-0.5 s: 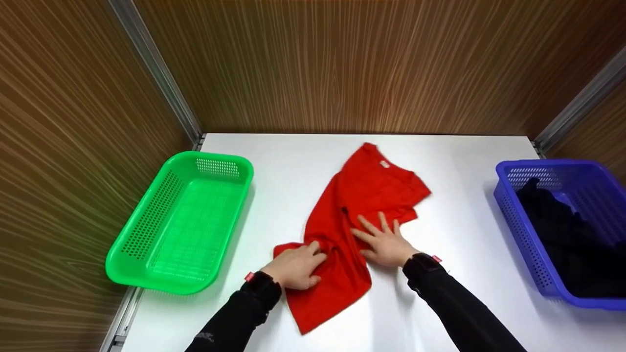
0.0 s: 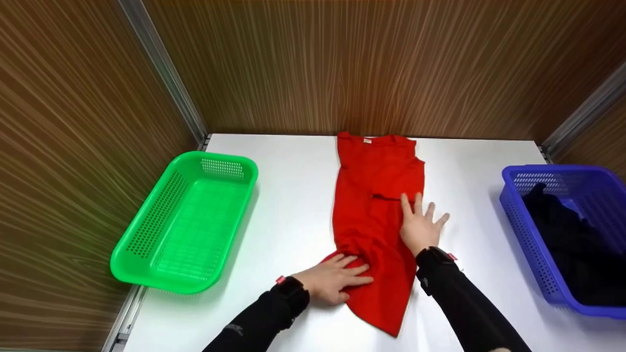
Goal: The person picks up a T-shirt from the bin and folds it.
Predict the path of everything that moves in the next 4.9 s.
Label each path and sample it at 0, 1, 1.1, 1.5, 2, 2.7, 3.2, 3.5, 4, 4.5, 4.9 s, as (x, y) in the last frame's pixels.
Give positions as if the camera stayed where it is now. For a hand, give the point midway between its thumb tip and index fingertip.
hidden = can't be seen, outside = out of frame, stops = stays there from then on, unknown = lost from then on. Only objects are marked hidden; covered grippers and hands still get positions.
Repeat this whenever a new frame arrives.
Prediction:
left hand: (365, 283) (354, 273) (354, 271) (360, 259) (355, 250) (360, 237) (361, 200) (346, 188) (350, 274) (339, 261) (334, 238)
right hand: (406, 206) (395, 259) (403, 257) (432, 257) (441, 252) (437, 236) (431, 203) (431, 192) (416, 272) (428, 263) (442, 244)

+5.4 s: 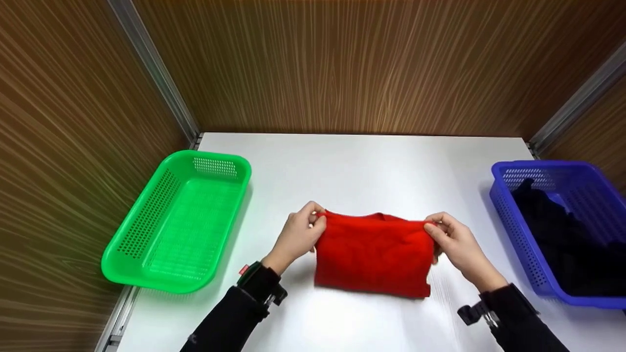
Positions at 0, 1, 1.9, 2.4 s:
red T-shirt: (374, 253) (369, 253) (365, 250) (364, 233)
left hand: (330, 215) (322, 227) (329, 265) (329, 253)
right hand: (428, 223) (409, 225) (414, 263) (411, 260)

